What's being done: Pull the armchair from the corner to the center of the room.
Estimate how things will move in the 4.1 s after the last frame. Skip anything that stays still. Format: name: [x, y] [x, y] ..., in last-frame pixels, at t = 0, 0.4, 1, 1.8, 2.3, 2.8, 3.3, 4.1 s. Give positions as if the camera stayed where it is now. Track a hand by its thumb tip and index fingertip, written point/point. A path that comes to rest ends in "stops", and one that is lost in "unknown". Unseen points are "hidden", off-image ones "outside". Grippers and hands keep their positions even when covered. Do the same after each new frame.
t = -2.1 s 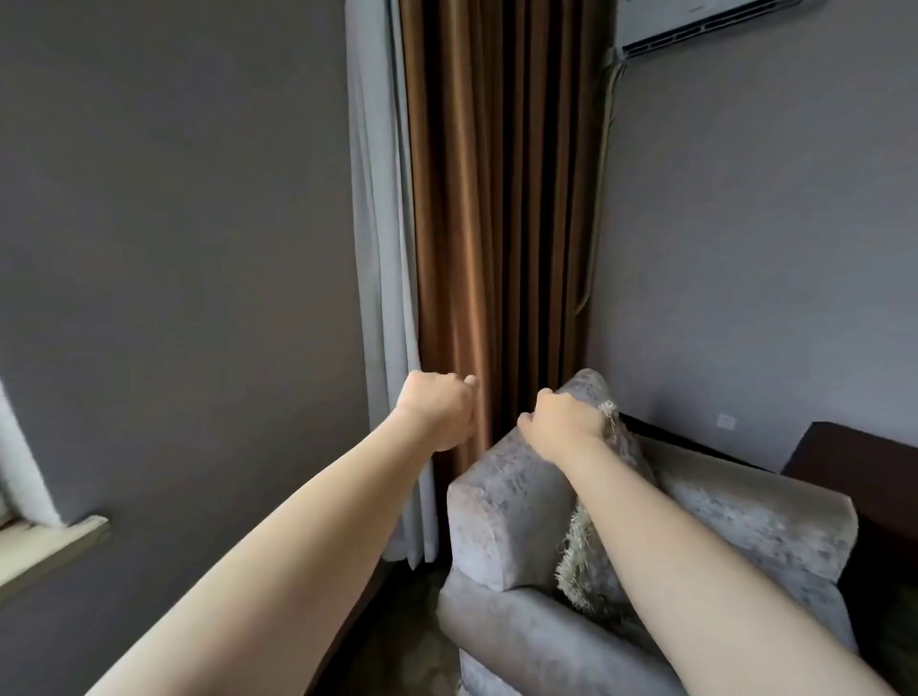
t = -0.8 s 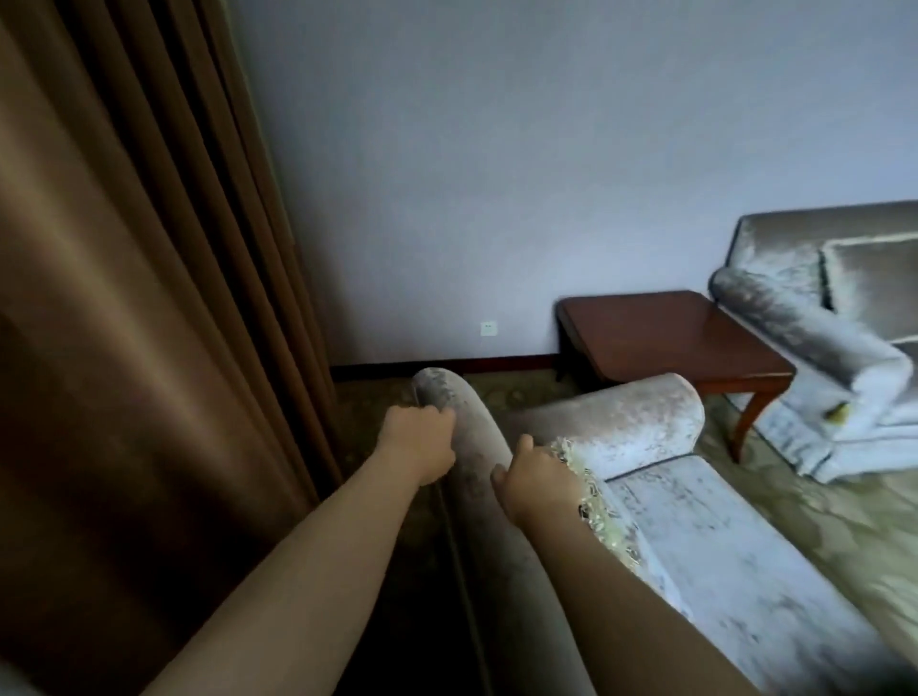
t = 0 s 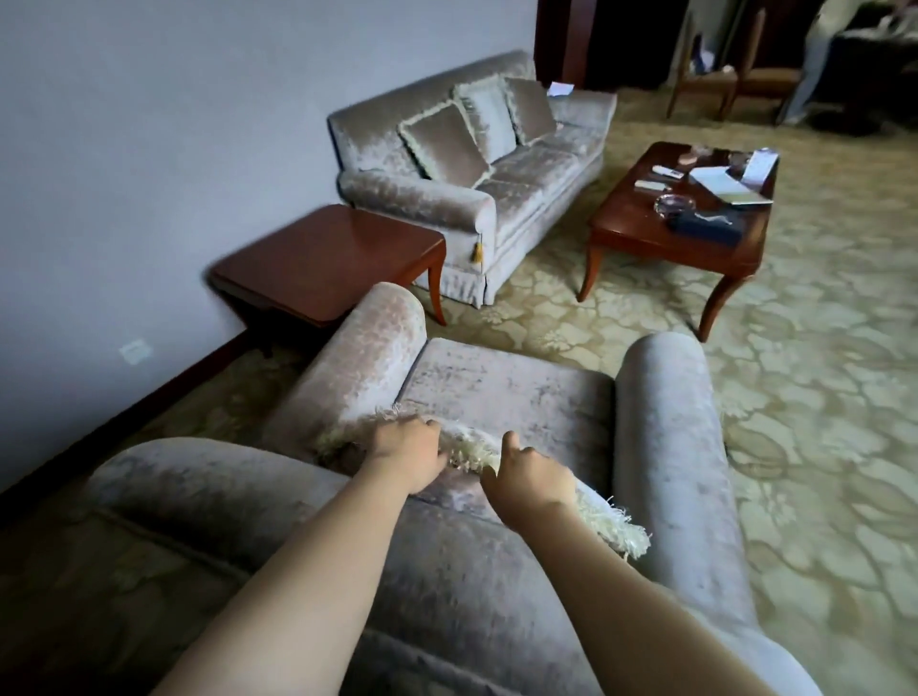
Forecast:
grey velvet armchair: [473, 481] [473, 481] [474, 494] [471, 487] [461, 489] [458, 491] [455, 485] [480, 477]
left hand: [448, 445]/[430, 428] [420, 485]/[411, 472] [353, 541]/[353, 502] [317, 527]/[323, 503] [314, 529]/[323, 505] [292, 492]/[294, 477] [397, 440]/[400, 402] [463, 396]/[439, 391]
right hand: [487, 461]/[508, 451] [502, 515]/[529, 506] [422, 576]/[481, 560] [384, 557]/[427, 552] [296, 604]/[366, 542] [309, 488]/[356, 482] [408, 466]/[452, 415] [448, 405]/[483, 409]

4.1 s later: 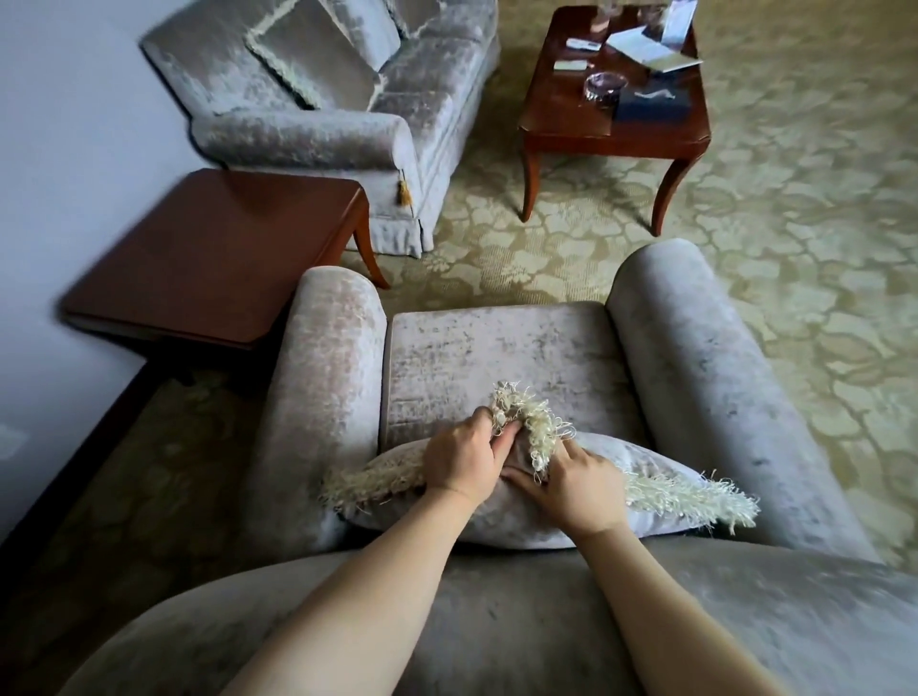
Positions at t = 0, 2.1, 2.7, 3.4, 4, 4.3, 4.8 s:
grey velvet armchair: [516, 481] [500, 481] [463, 484] [468, 484] [490, 484] [488, 480] [498, 471]
left hand: [512, 437]/[482, 443] [359, 578]/[373, 566] [316, 605]/[347, 571] [165, 629]/[200, 604] [110, 686]/[130, 639] outside/[102, 661] [76, 695]/[101, 657]
right hand: [505, 463]/[541, 444] [350, 562]/[377, 575] [111, 676]/[192, 641] outside/[107, 680] outside/[152, 682] outside/[289, 666] outside/[304, 663]

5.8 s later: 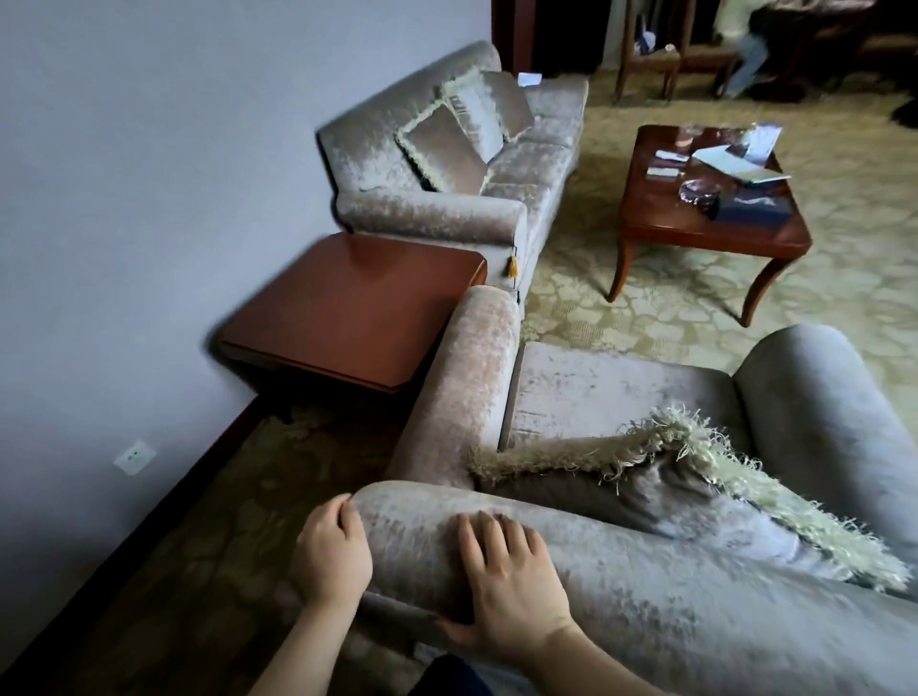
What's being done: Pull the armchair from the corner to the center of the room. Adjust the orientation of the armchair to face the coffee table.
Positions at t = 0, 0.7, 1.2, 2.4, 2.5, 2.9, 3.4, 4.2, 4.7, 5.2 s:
grey velvet armchair: [631, 502] [629, 505] [615, 514] [615, 514] [615, 514] [624, 515] [624, 518] [645, 502] [631, 505] [637, 504]
left hand: [344, 500]/[349, 494] [764, 595]/[729, 553] outside/[889, 537] [854, 456]/[829, 474] [839, 458]/[820, 476] [798, 443]/[807, 467] [798, 441]/[792, 472] [857, 540]/[838, 578] [865, 561]/[827, 577] [895, 575]/[878, 609]
right hand: [436, 644]/[480, 545] [798, 643]/[831, 617] outside [848, 417]/[828, 408] [824, 420]/[804, 410] [790, 427]/[782, 429] [790, 433]/[779, 433] [855, 433]/[857, 441] [903, 561]/[875, 565] [904, 565]/[867, 556]

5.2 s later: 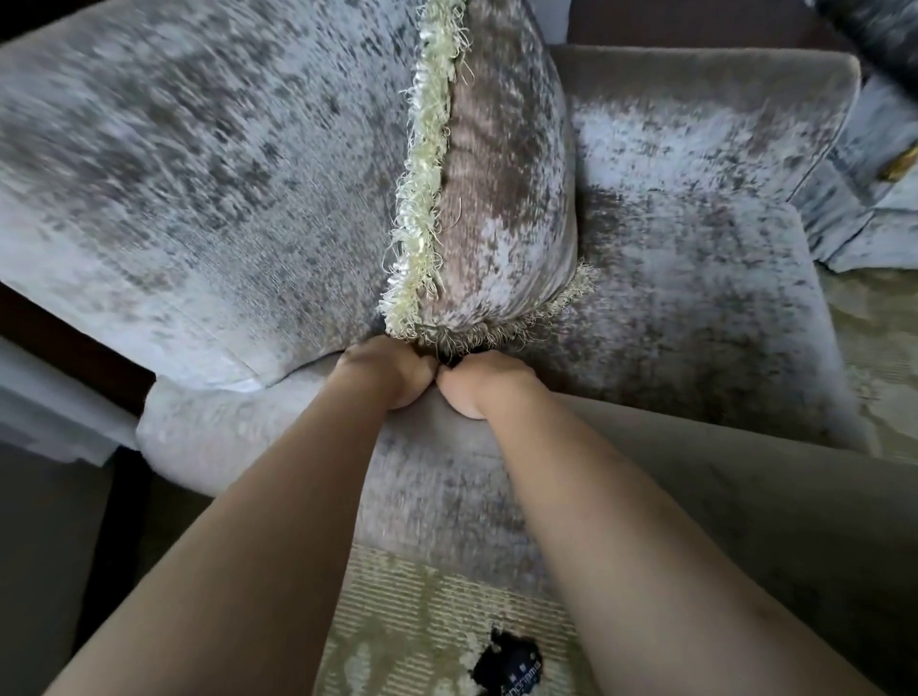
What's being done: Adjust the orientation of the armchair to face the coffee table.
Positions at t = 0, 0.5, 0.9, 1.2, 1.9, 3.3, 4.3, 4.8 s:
grey velvet armchair: [531, 301] [519, 339] [525, 334] [526, 330] [542, 344] [532, 329] [525, 355] [537, 360]
left hand: [430, 353]/[401, 358] [435, 421]/[394, 423] [728, 449]/[671, 461] [766, 456]/[706, 464] [697, 471]/[653, 482] [404, 421]/[396, 414] [485, 491]/[447, 484] [797, 524]/[750, 525]
right hand: [440, 360]/[467, 379] [461, 430]/[481, 452] [742, 442]/[754, 465] [787, 447]/[801, 467] [815, 492]/[854, 558] [415, 430]/[443, 431] [598, 493]/[624, 529] [823, 519]/[823, 535]

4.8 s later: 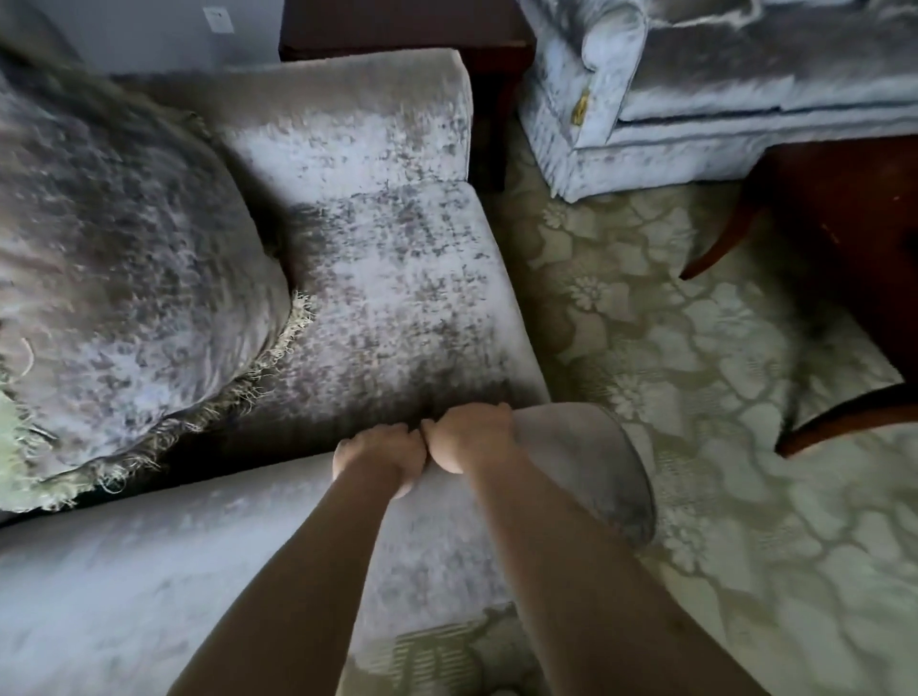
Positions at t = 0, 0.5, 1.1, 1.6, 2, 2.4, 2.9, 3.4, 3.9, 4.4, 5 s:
grey velvet armchair: [287, 344] [286, 343] [282, 343] [237, 303] [237, 303] [237, 303] [246, 290] [225, 341] [234, 316] [238, 324] [251, 314]
left hand: [409, 423]/[405, 432] [406, 428]/[398, 446] [405, 444]/[368, 413] [95, 214]/[55, 167] outside outside outside outside outside outside outside
right hand: [426, 414]/[452, 422] [428, 419]/[458, 433] [425, 434]/[448, 411] [135, 233]/[212, 218] outside outside outside outside outside outside outside

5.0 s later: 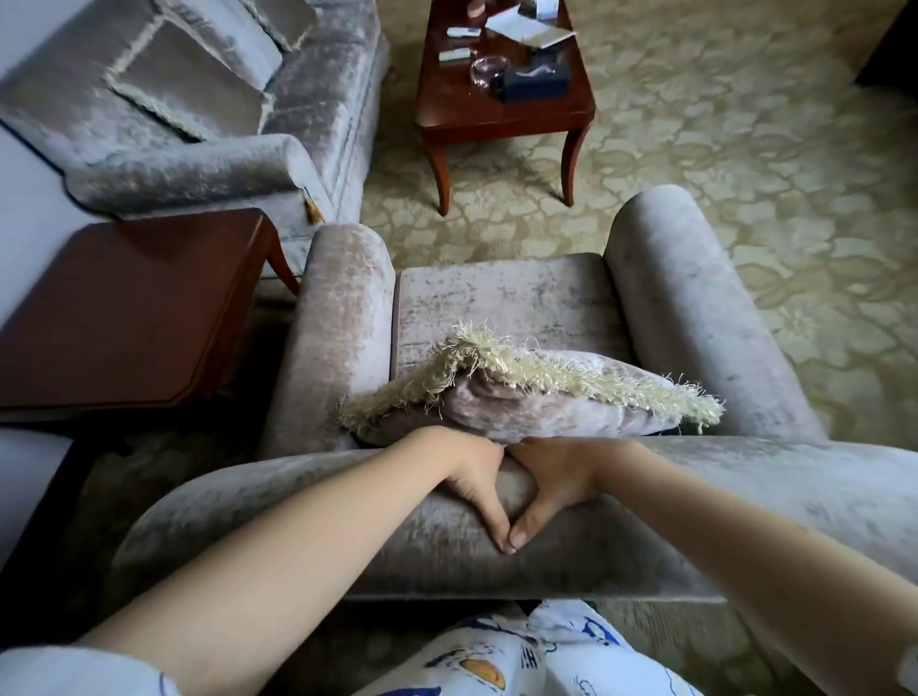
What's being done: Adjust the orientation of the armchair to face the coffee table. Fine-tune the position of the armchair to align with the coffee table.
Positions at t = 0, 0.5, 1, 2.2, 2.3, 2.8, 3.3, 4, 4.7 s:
grey velvet armchair: [516, 409] [518, 411] [504, 393] [494, 410] [496, 414] [511, 378] [513, 378] [526, 371] [529, 376]
left hand: [513, 551]/[504, 468] [510, 570]/[503, 460] [479, 495]/[477, 426] [645, 463]/[600, 432] [640, 466]/[598, 431] [677, 403]/[622, 374] [653, 401]/[606, 365] [420, 434]/[421, 390] [412, 434]/[414, 423]
right hand: [505, 544]/[478, 449] [502, 564]/[474, 460] [468, 489]/[449, 410] [628, 459]/[577, 409] [628, 461]/[575, 410] [659, 407]/[628, 377] [648, 394]/[603, 375] [413, 434]/[413, 388] [415, 431]/[403, 381]

